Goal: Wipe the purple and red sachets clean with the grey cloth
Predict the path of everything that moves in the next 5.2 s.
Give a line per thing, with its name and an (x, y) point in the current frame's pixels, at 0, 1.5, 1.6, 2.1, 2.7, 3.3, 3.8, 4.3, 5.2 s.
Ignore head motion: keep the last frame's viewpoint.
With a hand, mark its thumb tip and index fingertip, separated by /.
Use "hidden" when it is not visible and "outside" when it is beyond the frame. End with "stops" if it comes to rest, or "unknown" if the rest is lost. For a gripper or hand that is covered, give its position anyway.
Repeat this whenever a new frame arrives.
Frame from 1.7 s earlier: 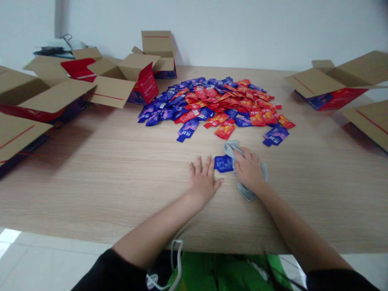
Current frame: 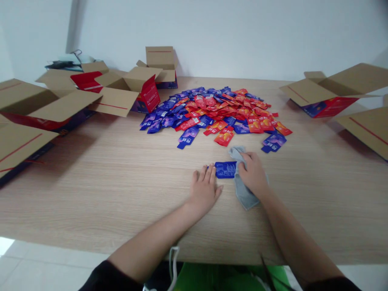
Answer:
grey cloth: (245, 179) (251, 175) (255, 174) (236, 175) (224, 168) (258, 176) (255, 178) (229, 177) (264, 181)
purple sachet: (227, 170) (228, 169) (229, 168) (222, 170) (226, 169) (230, 168) (229, 169) (219, 172) (230, 169)
right hand: (243, 162)/(239, 152) (246, 165)/(243, 155) (251, 161)/(248, 152) (228, 167)/(225, 156) (221, 162)/(214, 151) (254, 159)/(246, 151) (248, 168)/(245, 158) (222, 170)/(216, 160) (260, 167)/(255, 157)

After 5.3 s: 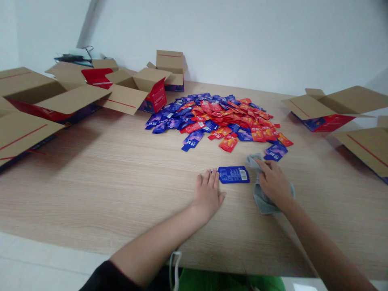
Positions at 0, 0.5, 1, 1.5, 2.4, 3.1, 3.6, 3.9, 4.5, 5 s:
grey cloth: (267, 187) (258, 186) (239, 178) (226, 179) (261, 194) (260, 189) (250, 189) (241, 178) (254, 175) (263, 188)
purple sachet: (233, 175) (233, 174) (225, 174) (239, 169) hidden (234, 172) (233, 173) (228, 173) (232, 173) (235, 173)
right hand: (262, 171)/(255, 159) (254, 177)/(253, 167) (233, 174)/(229, 164) (223, 172)/(217, 162) (255, 171)/(256, 167) (256, 167)/(257, 163) (248, 172)/(246, 163) (239, 166)/(236, 156) (255, 162)/(252, 150) (262, 169)/(259, 162)

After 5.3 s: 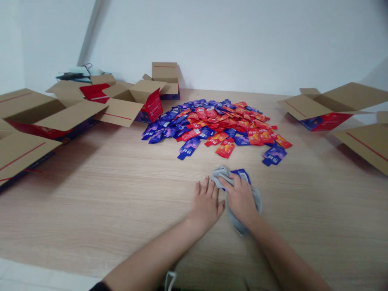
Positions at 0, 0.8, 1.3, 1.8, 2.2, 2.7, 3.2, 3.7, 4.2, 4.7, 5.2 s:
grey cloth: (237, 200) (245, 195) (258, 208) (238, 196) (239, 188) (259, 196) (264, 204) (264, 215) (237, 195) (238, 191) (266, 199)
purple sachet: (238, 176) (226, 181) (230, 187) (221, 185) (224, 183) (231, 182) (233, 180) (231, 179) (234, 176) (224, 181) (231, 177)
right hand: (232, 188)/(221, 177) (240, 181)/(230, 170) (249, 182)/(241, 176) (227, 184)/(225, 174) (240, 175)/(234, 162) (257, 177)/(252, 165) (260, 185)/(253, 177) (255, 192)/(247, 186) (228, 186)/(220, 178) (235, 181)/(226, 168) (257, 177)/(249, 167)

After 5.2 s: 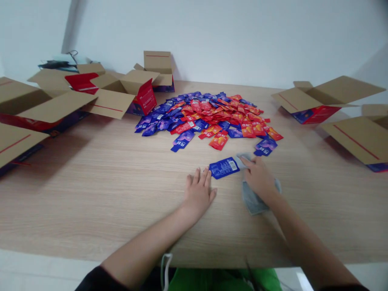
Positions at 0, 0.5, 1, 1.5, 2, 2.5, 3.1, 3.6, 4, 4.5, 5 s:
grey cloth: (256, 188) (254, 190) (219, 154) (212, 141) (214, 146) (240, 176) (230, 182) (212, 170) (243, 174) (239, 169) (216, 173)
purple sachet: (224, 168) (222, 166) (201, 136) (200, 132) (200, 129) (199, 126) stops
red sachet: hidden hidden hidden hidden (189, 131) (214, 170) (208, 173) (213, 173) (216, 172) stops
left hand: (216, 190)/(211, 171) (215, 187)/(211, 171) (206, 149)/(205, 140) (200, 130)/(202, 129) (187, 133)/(188, 127) (227, 186)/(218, 165) (215, 192)/(210, 172) (216, 195)/(206, 173) stops
right hand: (248, 168)/(242, 159) (250, 169)/(244, 162) (212, 143)/(210, 135) (208, 129)/(207, 126) (211, 134)/(210, 130) (235, 162)/(231, 154) (217, 173)/(215, 164) (204, 167)/(198, 157) (242, 160)/(237, 151) (229, 165)/(228, 157) (205, 171)/(207, 161)

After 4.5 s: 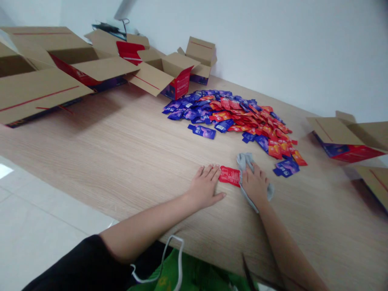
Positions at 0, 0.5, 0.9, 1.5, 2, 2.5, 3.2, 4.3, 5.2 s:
grey cloth: (252, 179) (230, 175) (253, 177) (257, 186) (231, 177) (248, 171) (251, 167) (254, 182) (243, 172)
right hand: (244, 172)/(243, 164) (220, 170)/(223, 161) (254, 170)/(249, 161) (255, 179)/(254, 169) (226, 175)/(223, 162) (248, 169)/(243, 156) (248, 167)/(248, 155) (253, 176)/(252, 167) (244, 169)/(242, 157)

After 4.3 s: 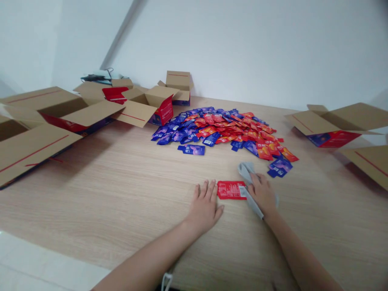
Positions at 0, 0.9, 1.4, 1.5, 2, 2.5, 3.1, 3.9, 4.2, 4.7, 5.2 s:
grey cloth: (255, 189) (239, 182) (250, 187) (246, 182) (243, 186) (224, 187) (221, 188) (248, 185) (227, 183) (244, 179) (248, 186)
red sachet: (231, 190) (227, 189) (230, 187) (229, 189) (227, 188) (232, 185) (237, 182) (229, 187) (219, 188) (228, 188) (229, 187)
right hand: (252, 183)/(248, 174) (240, 179)/(234, 167) (251, 180)/(246, 172) (248, 176)/(242, 167) (244, 181)/(239, 173) (218, 187)/(216, 176) (220, 190)/(211, 178) (245, 182)/(242, 173) (229, 181)/(225, 169) (246, 176)/(242, 167) (248, 179)/(244, 172)

